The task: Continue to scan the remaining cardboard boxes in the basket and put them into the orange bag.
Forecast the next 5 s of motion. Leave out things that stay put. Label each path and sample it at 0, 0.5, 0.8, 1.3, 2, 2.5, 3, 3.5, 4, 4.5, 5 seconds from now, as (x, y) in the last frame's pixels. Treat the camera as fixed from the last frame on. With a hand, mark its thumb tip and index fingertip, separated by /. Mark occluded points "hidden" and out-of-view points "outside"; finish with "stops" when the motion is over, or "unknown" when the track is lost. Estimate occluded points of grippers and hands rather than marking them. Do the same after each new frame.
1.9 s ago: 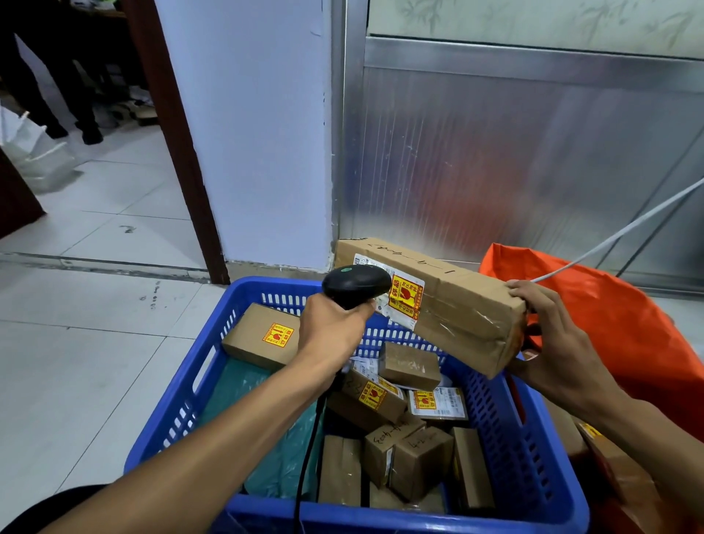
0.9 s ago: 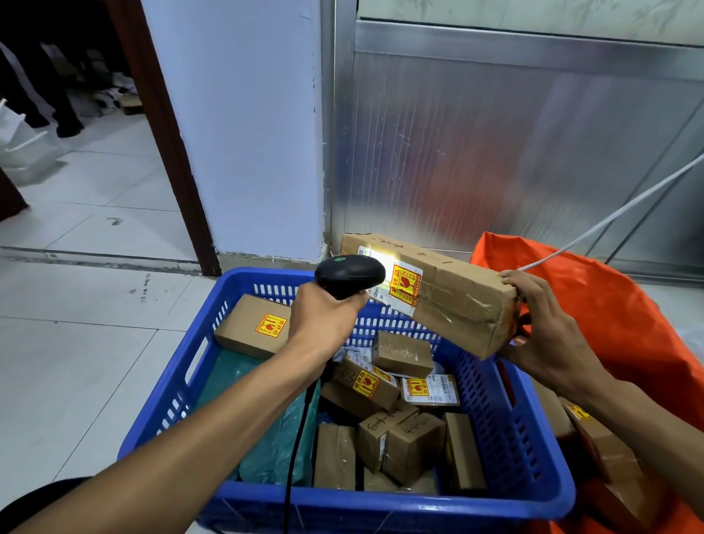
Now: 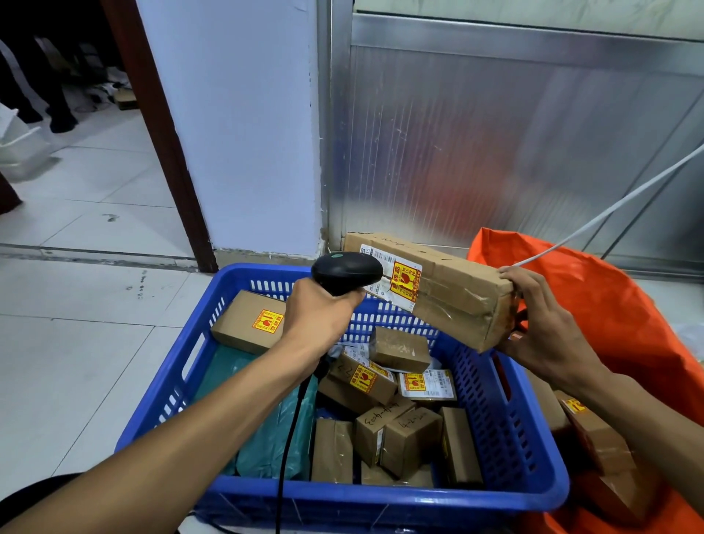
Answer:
black barcode scanner: (345, 271) (350, 275) (353, 276) (358, 283) (371, 294) (367, 297) (366, 295) (370, 296) (372, 287) (380, 292) (378, 288)
long taped cardboard box: (432, 288) (470, 284) (546, 275) (580, 304) (619, 348) (562, 362) (561, 363) (565, 358) stops
small cardboard box marked 4-2: (411, 439) (411, 439) (411, 439) (411, 439) (411, 439) (411, 439) (411, 439) (411, 439) (415, 432) (413, 436) (421, 451)
left hand: (361, 287)/(350, 290) (364, 291)/(355, 290) (368, 295)/(359, 302) (375, 305)/(365, 311) (388, 312)/(374, 304) (384, 317)/(367, 304) (381, 314)/(369, 304) (382, 317)/(373, 316) (382, 307)/(371, 298) (389, 311)/(377, 307) (386, 309)/(375, 306)
right hand: (486, 342)/(498, 274) (525, 339)/(532, 277) (587, 338)/(616, 270) (640, 372)/(665, 299) (639, 391)/(687, 367) (596, 369)/(627, 361) (576, 348)/(593, 348) (453, 372)/(456, 348) (383, 439)/(401, 416) (386, 432)/(393, 409) (399, 441)/(415, 417)

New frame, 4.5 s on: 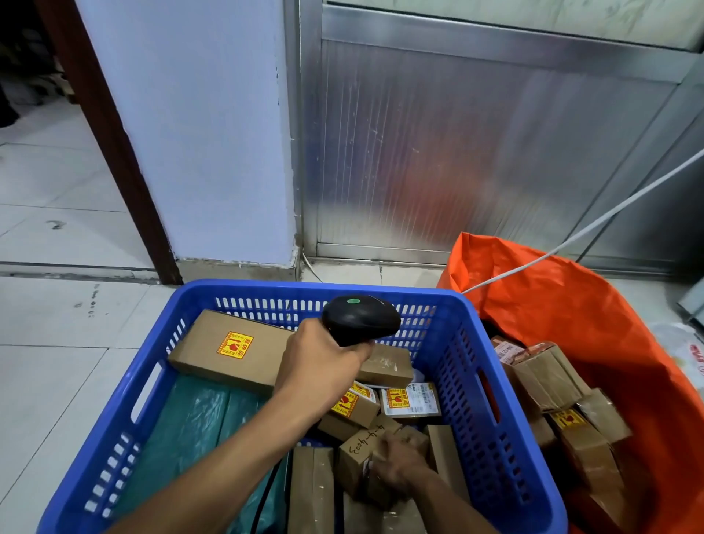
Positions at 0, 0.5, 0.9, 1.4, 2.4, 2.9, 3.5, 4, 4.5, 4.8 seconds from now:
black barcode scanner: (360, 318) (357, 315) (367, 321) (373, 331) (384, 342) (382, 343) (382, 342) (384, 345) stops
small cardboard box marked 4-2: (398, 462) (406, 479) (427, 453) (418, 423) (441, 366) (444, 363) (439, 372) (448, 371) (542, 353) (609, 361)
left hand: (371, 341)/(357, 335) (368, 339)/(355, 335) (376, 348)/(362, 332) (379, 361)/(367, 344) (385, 372)/(377, 355) (386, 369)/(375, 364) (383, 368)/(374, 361) (387, 371)/(376, 362) (388, 373)/(378, 368) (392, 373)/(384, 368)
right hand: (370, 460)/(376, 433) (384, 471)/(400, 440) (427, 455)/(436, 420) (430, 423)/(438, 392) (446, 368)/(440, 328) (444, 365)/(441, 322) (439, 370)/(435, 330) (446, 367)/(441, 328) (546, 349)/(538, 315) (616, 358)/(616, 338)

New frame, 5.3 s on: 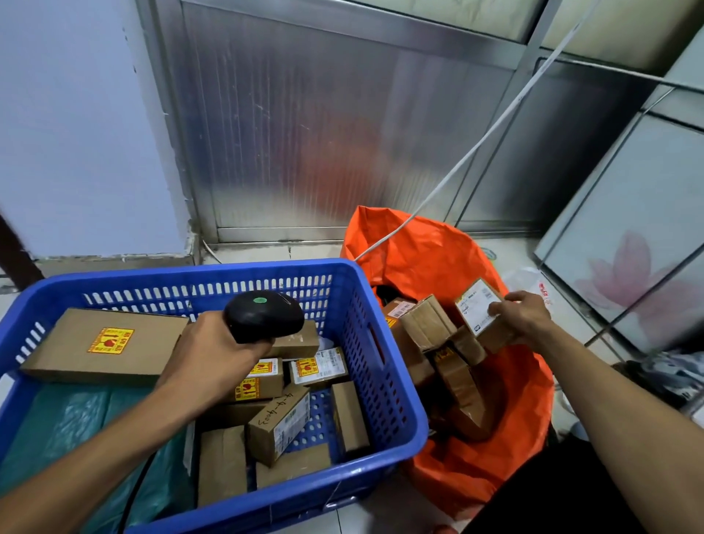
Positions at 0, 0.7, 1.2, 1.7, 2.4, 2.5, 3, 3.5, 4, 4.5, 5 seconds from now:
black barcode scanner: (263, 316) (259, 315) (262, 317) (262, 316) (258, 309) (258, 309) (253, 305) (242, 295) (250, 299) (255, 307) (267, 317)
small cardboard box marked 4-2: (488, 315) (508, 369) (499, 377) (492, 399) (481, 384) stops
small cardboard box marked 4-4-4003: (278, 424) (278, 424) (278, 424) (278, 424) (278, 424) (278, 424) (278, 424) (272, 428) (276, 424) (268, 426) (303, 377)
left hand: (271, 340)/(262, 329) (270, 337)/(260, 333) (270, 340)/(261, 327) (269, 340)/(262, 326) (264, 333)/(254, 316) (263, 334)/(253, 316) (259, 329)/(249, 314) (248, 320)/(240, 313) (257, 322)/(249, 316) (267, 332)/(257, 324) (271, 344)/(263, 337)
right hand: (489, 312)/(502, 301) (492, 350)/(504, 338) (488, 357)/(530, 332) (484, 377)/(498, 364) (425, 292)/(428, 302) (405, 294)/(411, 306) (310, 383)/(312, 383) (276, 441)/(245, 415) (277, 439)/(249, 415) (270, 437)/(267, 401) (308, 378)/(326, 360)

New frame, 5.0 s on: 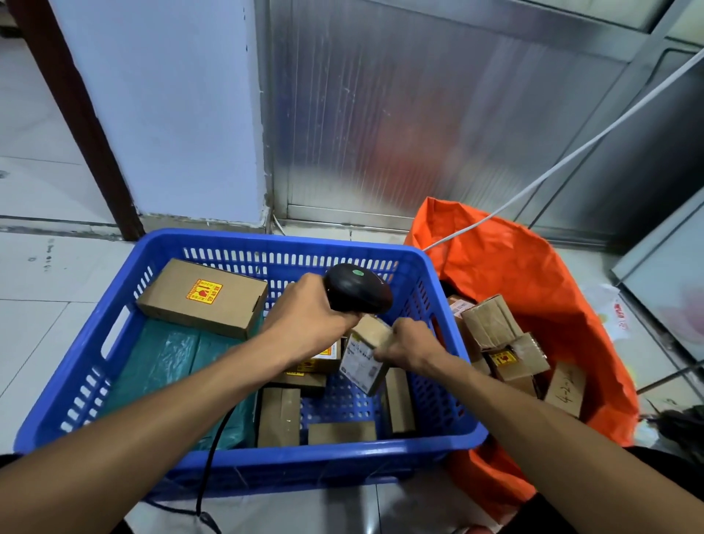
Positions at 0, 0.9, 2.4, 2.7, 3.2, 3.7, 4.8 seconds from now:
black barcode scanner: (356, 288) (355, 288) (347, 285) (346, 285) (341, 280) stops
small cardboard box marked 4-4-4003: (366, 353) (411, 276) (380, 313) (376, 313) (385, 269) (392, 264) (393, 267)
left hand: (357, 314)/(350, 306) (361, 315)/(353, 306) (352, 311)/(353, 310) (351, 310)/(352, 303) (348, 305)/(346, 302) (339, 302)/(336, 302) (340, 304)/(337, 302)
right hand: (373, 355)/(390, 342) (426, 287)/(430, 294) (403, 307)/(384, 303) (388, 318)/(383, 300) (387, 304)/(411, 261) (393, 298)/(420, 250) (395, 298)/(421, 255)

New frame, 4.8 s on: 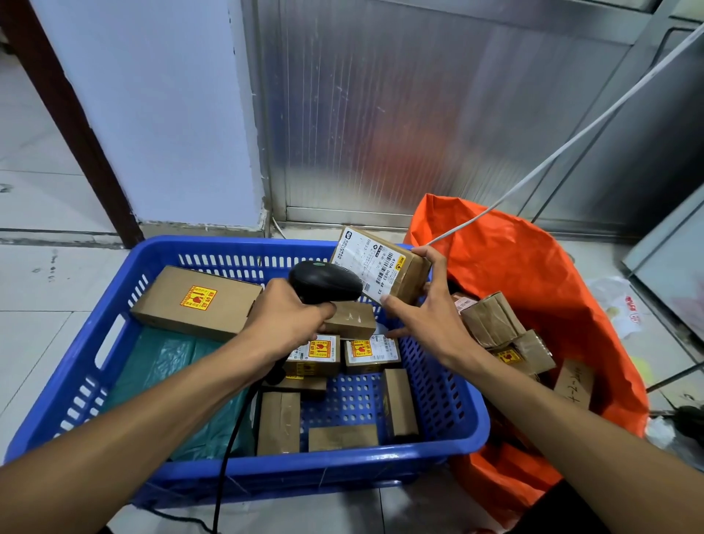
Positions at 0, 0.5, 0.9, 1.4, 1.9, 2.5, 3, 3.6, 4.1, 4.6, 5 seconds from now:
black barcode scanner: (324, 282) (324, 283) (324, 282) (329, 283) (331, 289) stops
long taped cardboard box: (492, 322) (492, 322) (492, 322) (492, 322) (492, 322) (492, 322) (492, 322) (492, 322) (479, 299) stops
small cardboard box marked 4-4-4003: (378, 269) (406, 268) (454, 266) (549, 266) (558, 317) (533, 311) (533, 319) (519, 327) (500, 338) stops
left hand: (328, 308)/(325, 306) (328, 308)/(327, 308) (329, 307)/(326, 300) (334, 308)/(331, 305) (340, 314)/(335, 305) (336, 313)/(332, 307) (342, 314)/(335, 306) stops
right hand: (385, 299)/(411, 254) (414, 298)/(435, 255) (461, 292)/(480, 248) (546, 290)/(579, 255) (556, 326)/(574, 293) (537, 331)/(541, 298) (517, 346)/(523, 312) (501, 362)/(510, 318) (486, 313)/(498, 296) (438, 303)/(443, 306) (403, 348)/(413, 353)

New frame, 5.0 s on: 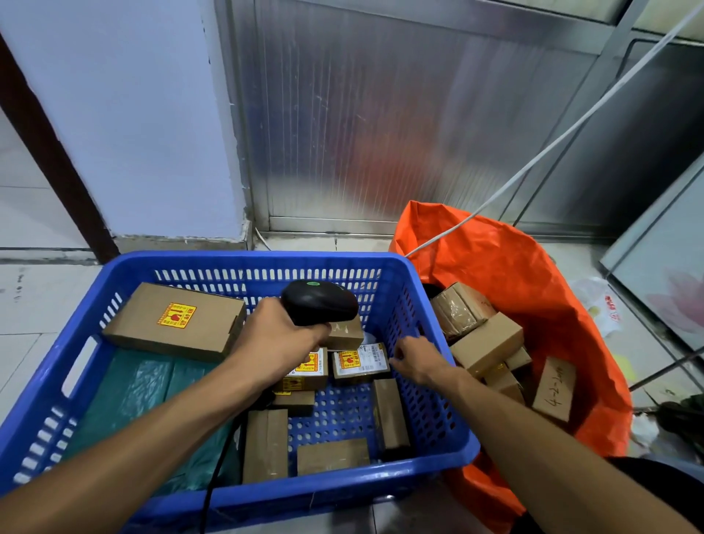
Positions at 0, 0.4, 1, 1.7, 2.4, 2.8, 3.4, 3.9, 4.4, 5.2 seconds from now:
black barcode scanner: (319, 302) (317, 294) (319, 291) (314, 289) (307, 287) (307, 290) (315, 302) (334, 313) (341, 318) (337, 313)
flat small cardboard box with yellow stickers: (389, 416) (385, 414) (380, 411) (366, 403) (366, 374) (402, 347) (460, 315) (467, 327) (461, 340) (410, 323)
left hand: (326, 327)/(324, 319) (324, 318)/(320, 314) (324, 313)/(320, 312) (323, 313)/(316, 306) (315, 313)/(309, 298) (315, 317)/(309, 298) (321, 327)/(315, 312) (340, 341)/(335, 327) (349, 342)/(342, 334) (340, 341)/(335, 330)
right hand: (392, 359)/(402, 363) (385, 407)/(392, 396) (383, 424)/(384, 415) (365, 404)/(383, 405) (375, 372)/(387, 363) (420, 348)/(428, 354) (467, 344)/(485, 311) (467, 356)/(481, 321) (456, 384)/(467, 321) (419, 362)/(424, 291)

